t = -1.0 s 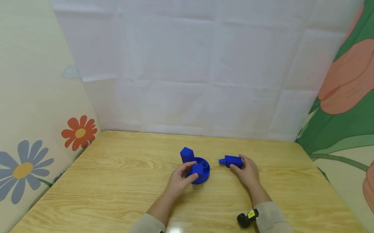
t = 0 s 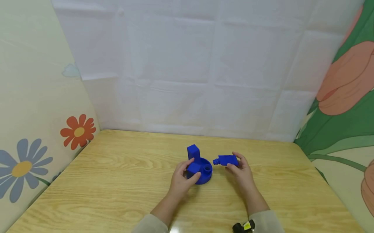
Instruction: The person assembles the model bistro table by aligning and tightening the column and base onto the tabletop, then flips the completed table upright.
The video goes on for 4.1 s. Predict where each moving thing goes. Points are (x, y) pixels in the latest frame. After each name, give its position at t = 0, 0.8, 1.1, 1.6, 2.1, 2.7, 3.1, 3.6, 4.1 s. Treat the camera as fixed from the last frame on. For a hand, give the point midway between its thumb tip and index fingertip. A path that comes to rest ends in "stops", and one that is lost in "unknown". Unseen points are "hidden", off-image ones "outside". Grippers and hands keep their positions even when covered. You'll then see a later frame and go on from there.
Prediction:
blue square leg with threaded tip: (226, 161) (216, 165) (214, 165) (213, 166) (213, 167) (211, 171) (207, 169) (206, 167) (206, 167)
right hand: (217, 157) (205, 159) (203, 159) (203, 161) (203, 162) (205, 164) (199, 164) (195, 160) (197, 159)

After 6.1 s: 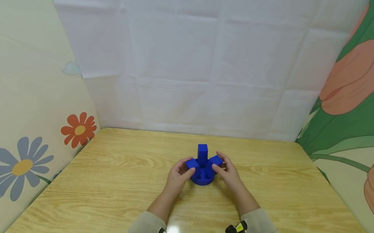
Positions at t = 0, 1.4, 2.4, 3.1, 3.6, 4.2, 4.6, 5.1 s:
right hand: (202, 158) (207, 164) (206, 163) (202, 163) stops

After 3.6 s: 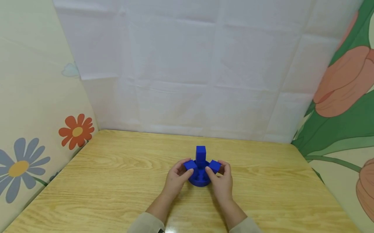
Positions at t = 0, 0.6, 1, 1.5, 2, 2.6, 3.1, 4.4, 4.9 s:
blue square leg with threaded tip: (213, 169) (214, 169) (213, 168) (213, 168) (214, 168) (220, 165) (221, 164) (219, 161) (216, 175)
left hand: (180, 163) (181, 163) (181, 163) (181, 164) (181, 163) (183, 167) (189, 170) (186, 167) (184, 166)
right hand: (200, 163) (201, 162) (199, 163) (199, 163) (200, 162) (207, 158) (209, 157) (207, 154) (210, 149)

